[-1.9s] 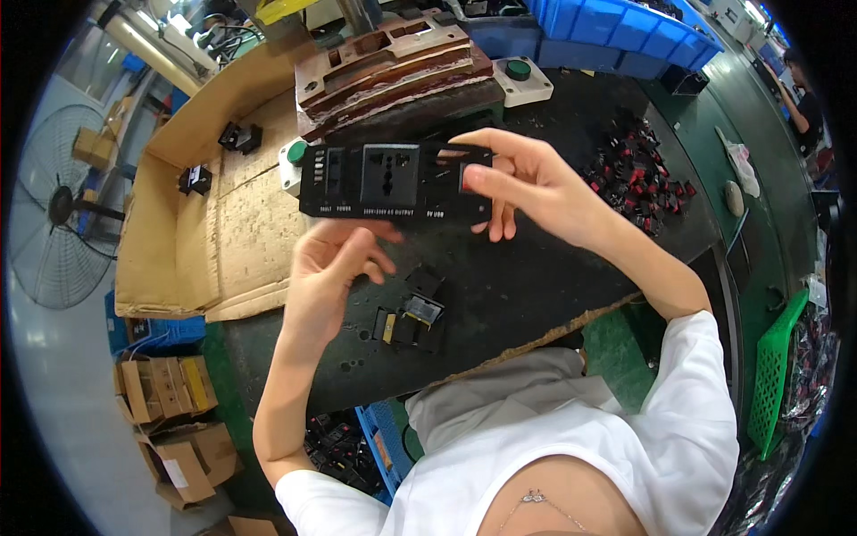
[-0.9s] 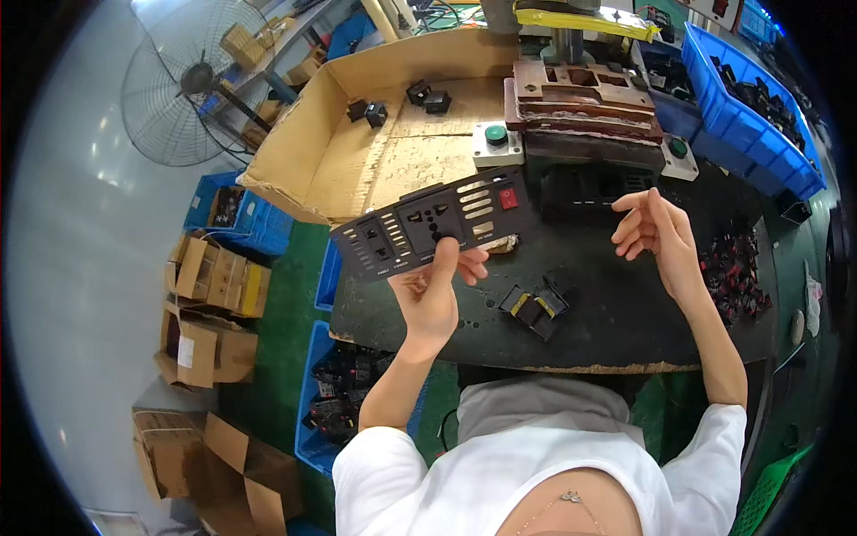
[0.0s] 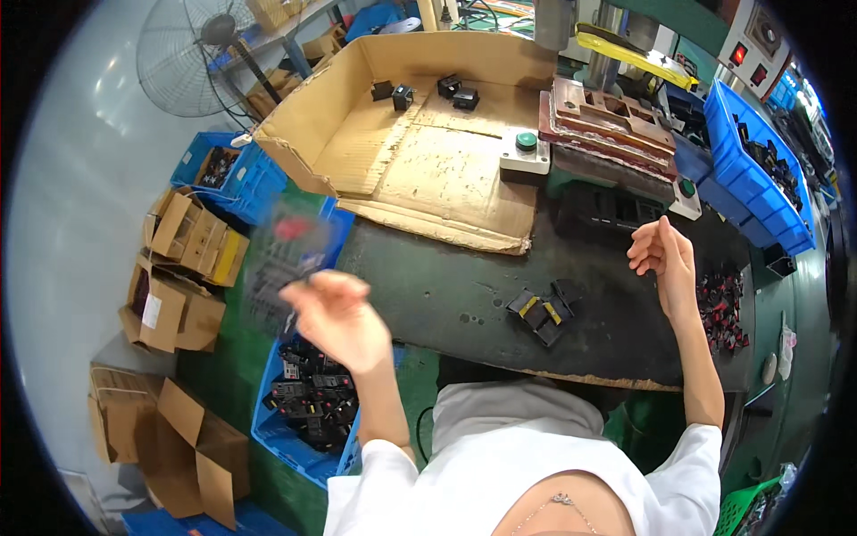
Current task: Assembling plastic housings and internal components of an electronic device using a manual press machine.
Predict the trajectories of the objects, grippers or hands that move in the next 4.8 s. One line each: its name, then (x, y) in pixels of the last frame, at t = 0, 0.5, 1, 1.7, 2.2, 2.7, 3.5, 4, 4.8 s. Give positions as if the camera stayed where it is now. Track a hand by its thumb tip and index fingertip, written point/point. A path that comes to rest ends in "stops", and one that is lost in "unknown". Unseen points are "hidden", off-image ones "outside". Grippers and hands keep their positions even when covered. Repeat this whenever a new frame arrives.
black faceplate panel: (609, 208) (611, 211) (612, 213) (596, 107) (608, 108) stops
square black power socket: (403, 96) (403, 96) (400, 95) (398, 81) (391, 36) (473, 32) (611, 93) (609, 97) (615, 104)
left hand: (288, 300)/(313, 278) (362, 180)/(362, 165) (396, 106)/(398, 79) (411, 81)/(384, 68) (374, 24)/(385, 30) (455, 31)/(466, 29) (611, 101)/(613, 77) (607, 102)/(607, 86) (616, 201)/(628, 195)
right hand: (665, 218)/(637, 239) (623, 233)/(625, 204) (634, 227)/(633, 212) (616, 114)/(611, 105) (615, 250)/(624, 221) (596, 236)/(607, 218) (716, 217)/(716, 210) (725, 215)/(724, 209) (719, 275)/(716, 255)

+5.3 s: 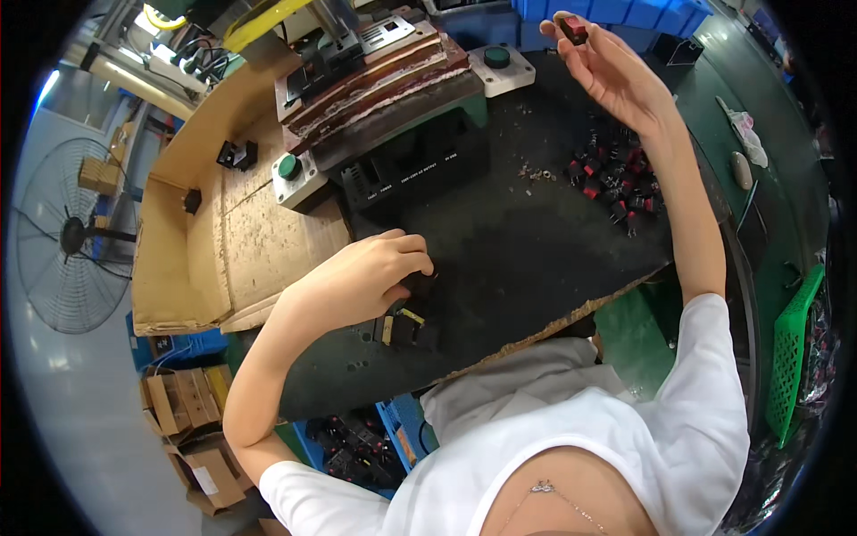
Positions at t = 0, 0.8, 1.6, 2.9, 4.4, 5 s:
small rectangular black socket: (406, 297) (268, 110) (306, 58) (309, 68) hidden hidden
red rocker switch: (573, 29) (479, 70) (400, 24) (395, 25) hidden (394, 24)
left hand: (400, 292)/(430, 270) (289, 124)/(282, 96) (311, 65)/(308, 50) (317, 71)/(312, 60) (275, 152)/(273, 152) (361, 65)/(333, 31)
right hand: (595, 29)/(557, 21) (494, 53)/(466, 57) (397, 24)/(386, 15) (392, 23)/(389, 24) (512, 63)/(511, 55) (491, 27)/(490, 22)

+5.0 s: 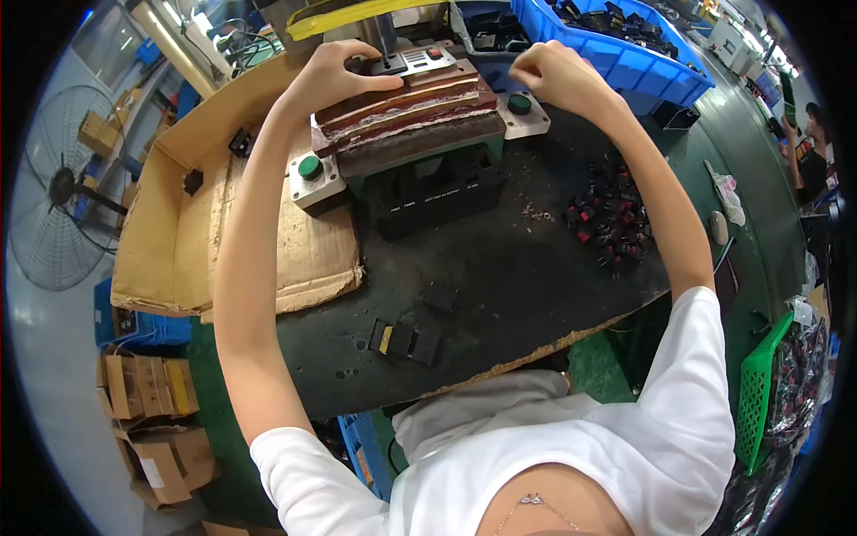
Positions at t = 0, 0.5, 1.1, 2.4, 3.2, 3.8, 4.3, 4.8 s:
black faceplate panel: (399, 64) (424, 170) (361, 188) (406, 178) (412, 207) (418, 208) (413, 217) (395, 212)
square black power socket: (392, 63) (407, 177) (385, 187) (405, 168) (412, 199) (415, 202) (409, 211) (400, 207)
small rectangular black socket: hidden hidden (320, 183) (352, 183) (351, 205) (361, 211) (359, 223) (340, 217)
red rocker switch: (434, 54) (442, 103) (455, 204) (476, 175) (487, 193) (486, 192) (477, 198) (479, 197)
left hand: (397, 86)/(376, 47) (396, 207)/(375, 156) (379, 247)/(375, 222) (340, 216)/(324, 194) (316, 207)/(341, 215) (344, 208)/(358, 223) (357, 218)/(356, 225) (403, 238)/(416, 250)
right hand: (518, 76)/(517, 70) (477, 163)/(472, 140) (464, 205)/(464, 187) (488, 184)/(502, 175) (484, 172)/(482, 178) (482, 169)/(479, 178) (476, 174)/(475, 180) (483, 172)/(473, 172)

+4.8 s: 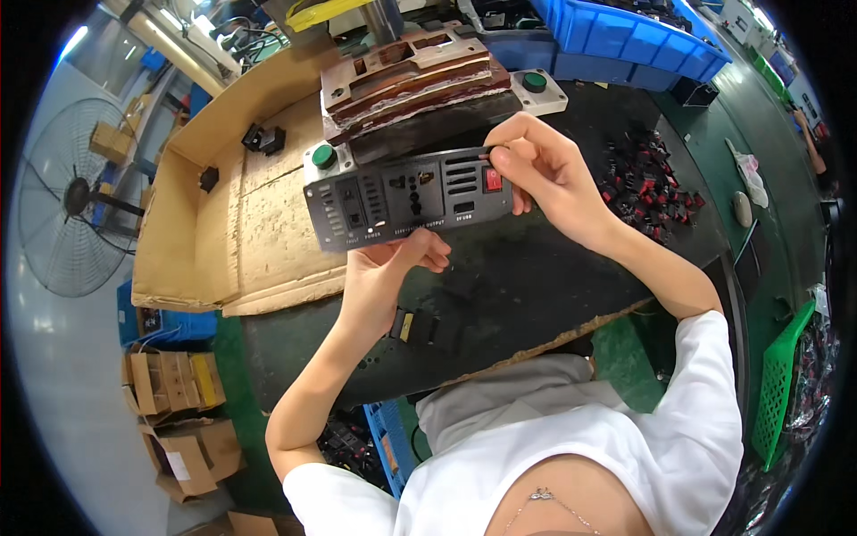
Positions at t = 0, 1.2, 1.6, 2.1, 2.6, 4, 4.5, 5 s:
black faceplate panel: hidden (447, 165) (410, 128) (392, 62) (397, 60) stops
square black power socket: (254, 137) (254, 137) (260, 138) (244, 117) (356, 54) (394, 54) stops
small rectangular black socket: (458, 284) (458, 284) (458, 284) (458, 284) (458, 284) (458, 284) (404, 206) (348, 127)
red rocker switch: hidden hidden hidden hidden hidden (601, 123) (585, 88) (521, 64)
left hand: (418, 225)/(431, 236) (232, 204)/(230, 192) (260, 115)/(245, 134) (241, 119)/(235, 124) (351, 65)/(343, 34) (459, 254)/(469, 236) (457, 283)/(473, 259) (358, 136)/(349, 109)
right hand: (495, 154)/(485, 154) (482, 156)/(477, 141) (466, 113)/(437, 102) (401, 60)/(402, 52) (412, 54)/(419, 39) (605, 128)/(597, 114) (597, 89)/(572, 76) (531, 66)/(506, 51)

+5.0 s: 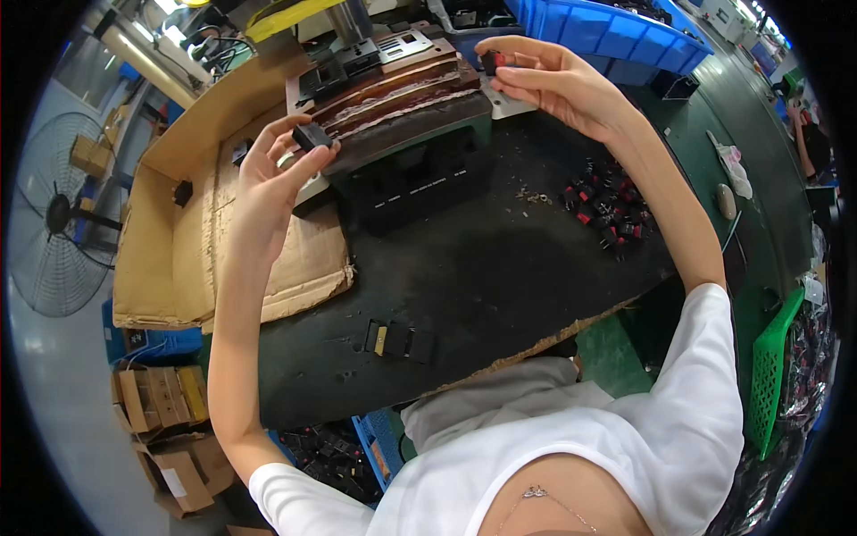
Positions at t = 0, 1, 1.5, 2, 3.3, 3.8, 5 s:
black faceplate panel: (366, 63) (366, 63) (366, 63) (366, 63) (366, 63) (355, 65) (388, 234)
square black power socket: (358, 58) (358, 58) (358, 58) (358, 58) (358, 58) (348, 61) (391, 226)
small rectangular black socket: (312, 138) (322, 67) (318, 72) (324, 74) (324, 74) (320, 75) (335, 231)
red rocker switch: (493, 62) (416, 37) (417, 38) (415, 37) (415, 37) hidden hidden
left hand: (323, 146)/(314, 117) (322, 65)/(318, 54) (324, 71)/(319, 62) (286, 157)/(278, 145) (280, 197)/(254, 169) (307, 213)/(287, 183) (347, 244)/(415, 262)
right hand: (504, 64)/(477, 49) (400, 25)/(405, 28) (405, 25)/(407, 26) (495, 56)/(491, 44) (519, 88)/(518, 80) (368, 75)/(361, 38) (425, 270)/(394, 225)

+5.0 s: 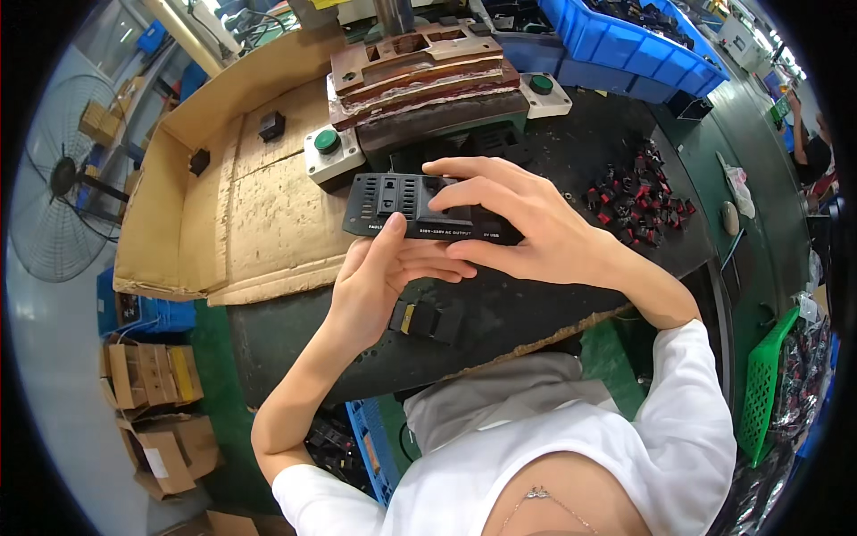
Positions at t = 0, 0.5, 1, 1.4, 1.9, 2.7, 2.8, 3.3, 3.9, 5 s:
black faceplate panel: (433, 209) (434, 214) (435, 218) (417, 190) (393, 178) (406, 174) (402, 180) (402, 192) (421, 192) (112, 316)
square black power socket: (441, 200) (443, 206) (443, 212) (415, 180) (392, 159) (399, 163) (405, 174) (407, 170) (419, 185) (112, 311)
small rectangular black socket: (390, 196) (395, 203) (396, 209) (354, 187) (337, 181) (346, 190) (352, 195) (345, 199) (357, 196) hidden
red rocker switch: hidden hidden hidden (496, 177) (468, 163) (478, 158) (477, 156) (486, 160) (493, 170) (94, 263)
right hand: (463, 249)/(442, 200) (461, 250)/(450, 221) (461, 257)/(454, 228) (470, 225)/(452, 147) (484, 170)/(481, 146) (490, 165)/(487, 140) (492, 160)/(486, 130) (494, 167)/(494, 142) (493, 161)/(482, 146) (499, 151)/(465, 154)

